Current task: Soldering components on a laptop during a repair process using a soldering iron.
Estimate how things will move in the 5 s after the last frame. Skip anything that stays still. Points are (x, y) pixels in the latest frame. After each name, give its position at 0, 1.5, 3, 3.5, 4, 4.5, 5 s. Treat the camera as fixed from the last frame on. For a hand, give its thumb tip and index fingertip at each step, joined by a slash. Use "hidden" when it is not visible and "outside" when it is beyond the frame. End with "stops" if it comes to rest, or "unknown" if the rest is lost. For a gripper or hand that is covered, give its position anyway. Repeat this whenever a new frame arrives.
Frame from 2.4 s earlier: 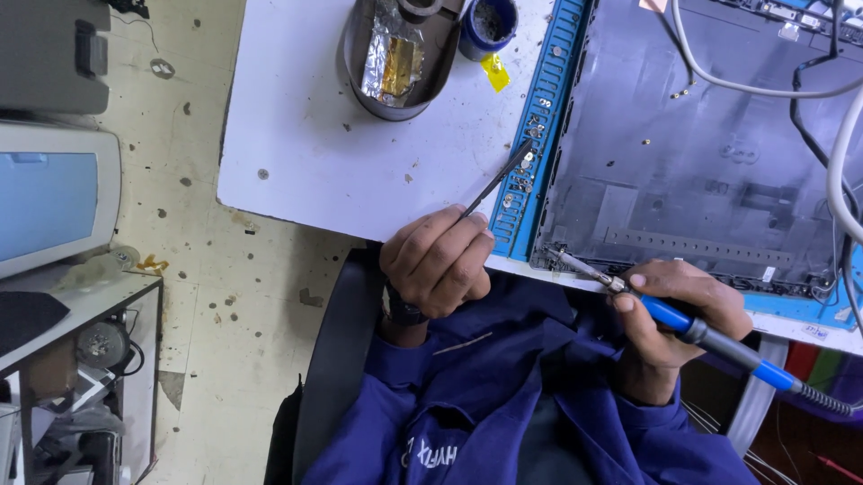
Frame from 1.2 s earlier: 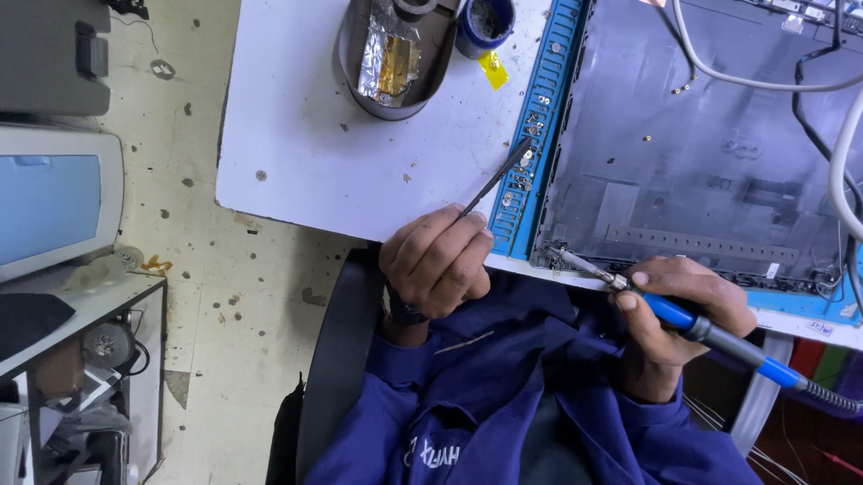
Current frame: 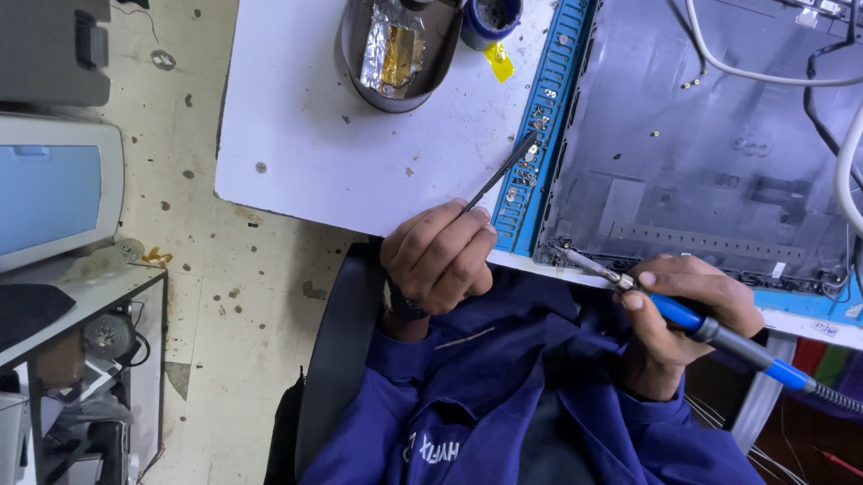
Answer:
blue soldering iron: (707, 330) (708, 331) (708, 332) (771, 281) (762, 279) (776, 300) (716, 325)
black tweezers: (496, 176) (499, 176) (501, 177) (513, 172) stops
left hand: (461, 243)/(494, 228) (467, 233)/(494, 226) (470, 235)/(497, 228) (479, 237)/(503, 229) (480, 236)/(503, 228) (482, 238)/(504, 230) (482, 231)/(503, 226)
right hand: (628, 287)/(644, 281) (630, 283)/(648, 281) (626, 281)/(649, 286) (717, 217)/(735, 225) (699, 216)/(724, 225) (716, 238)/(741, 241) (640, 290)/(658, 278)

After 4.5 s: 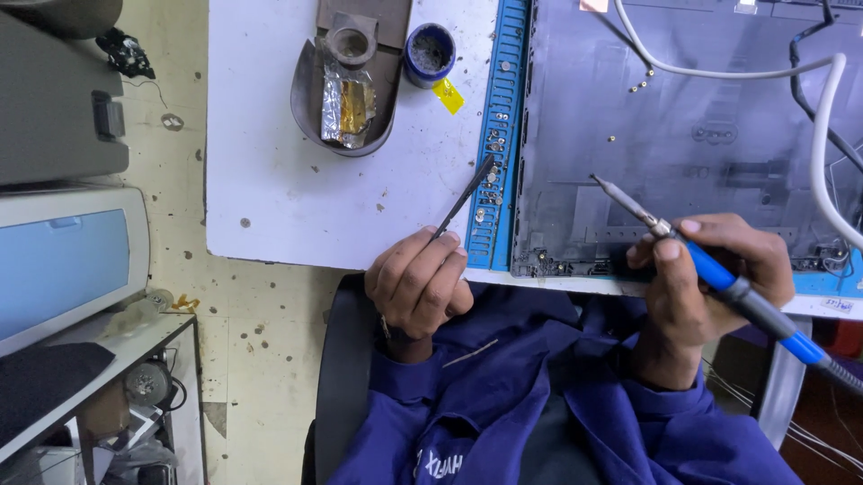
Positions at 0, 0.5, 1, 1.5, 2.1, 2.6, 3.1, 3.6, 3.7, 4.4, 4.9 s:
blue soldering iron: (736, 290) (689, 320) (679, 319) (679, 320) (673, 329) (671, 326) (684, 324) (685, 318) (690, 321) (689, 329) (713, 321)
right hand: (670, 235)/(697, 234) (611, 292)/(630, 278) (602, 291)/(620, 275) (600, 291)/(621, 276) (595, 292)/(618, 286) (592, 295)/(615, 285) (603, 295)/(627, 287) (605, 289)/(628, 277) (605, 291)/(634, 282) (623, 299)/(633, 293) (653, 314)/(660, 273)

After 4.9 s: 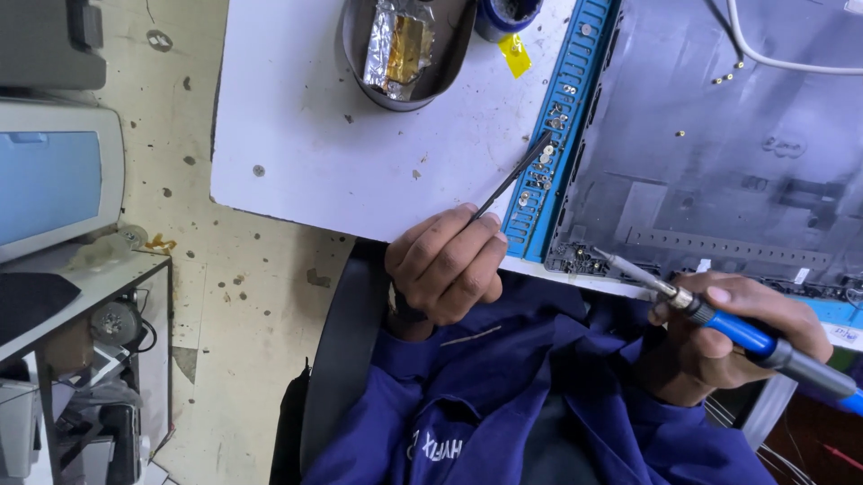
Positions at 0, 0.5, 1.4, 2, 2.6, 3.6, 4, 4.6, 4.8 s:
blue soldering iron: (771, 350) (723, 353) (712, 351) (730, 347) (729, 348) (752, 335) (751, 337) (752, 333) (746, 331)
right hand: (704, 333)/(715, 289) (651, 316)/(669, 303) (635, 315)/(654, 308) (653, 314)/(667, 303) (674, 332)/(641, 315) (681, 312)/(687, 287) (653, 305)/(695, 286) (652, 309)/(676, 280) (649, 302)/(672, 275)

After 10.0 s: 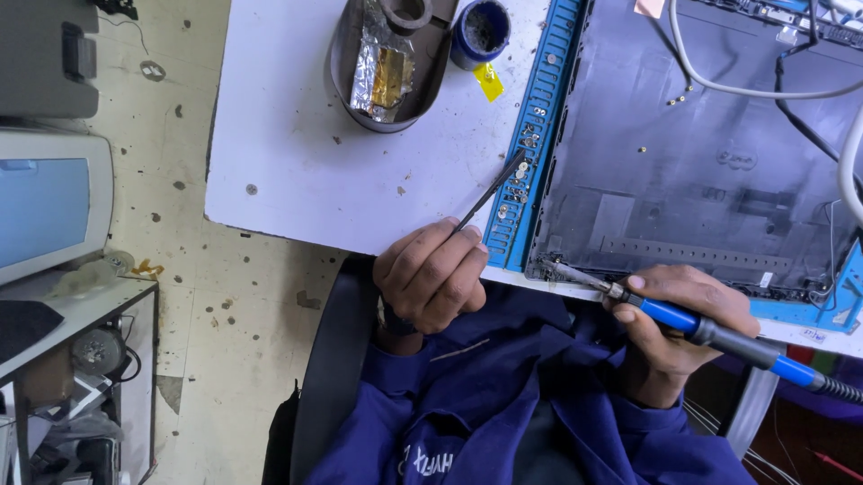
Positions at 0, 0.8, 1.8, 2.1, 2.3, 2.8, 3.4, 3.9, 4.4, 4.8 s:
blue soldering iron: (703, 330) (708, 331) (705, 330) (704, 331) (703, 330) (709, 327) (710, 323) (712, 325) (720, 322) (711, 333)
right hand: (616, 303)/(636, 283) (620, 302)/(639, 284) (618, 309)/(636, 284) (617, 305)/(638, 285) (615, 308)/(637, 284) (623, 309)/(637, 279) (625, 303)/(642, 278) (629, 306)/(644, 283) (635, 302)/(660, 291) (629, 307)/(649, 301)

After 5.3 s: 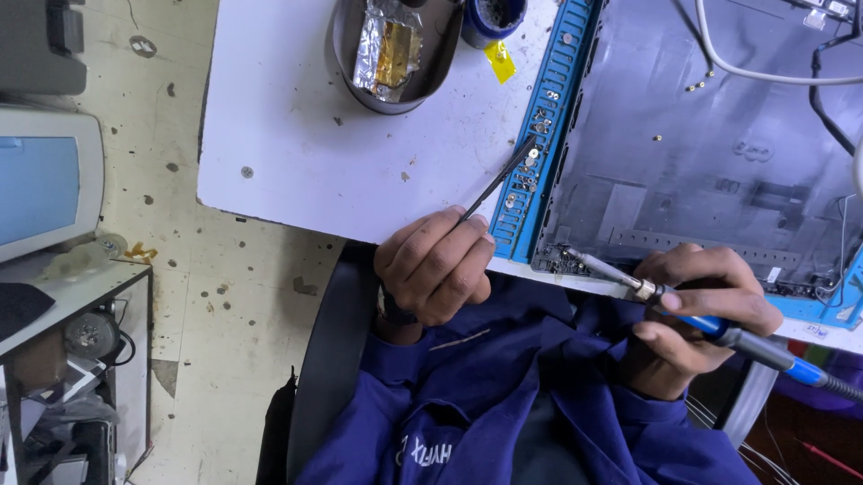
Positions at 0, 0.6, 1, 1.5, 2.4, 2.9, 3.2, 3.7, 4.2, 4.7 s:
blue soldering iron: (728, 335) (733, 321) (725, 316) (727, 318) (726, 319) (748, 327) (756, 325) (758, 325) (735, 323) (727, 321)
black tweezers: (496, 181) (497, 180) (496, 180) (497, 180) (502, 182) (518, 184) (527, 185) (533, 180) (535, 176) (526, 176)
left hand: (460, 253)/(491, 235) (460, 254)/(490, 235) (461, 256)/(491, 237) (463, 261)/(493, 237) (468, 257)/(497, 237) (477, 242)/(506, 246) (480, 252)/(512, 249) (491, 252)/(517, 246) (510, 258)/(520, 238) (492, 249)/(513, 237)
right hand: (638, 329)/(668, 302) (638, 302)/(666, 292) (639, 293)/(666, 284) (637, 296)/(665, 285) (635, 292)/(664, 284) (664, 303)/(680, 293) (671, 316)/(696, 291) (681, 302)/(708, 281) (652, 299)/(677, 282) (648, 291)/(676, 279)

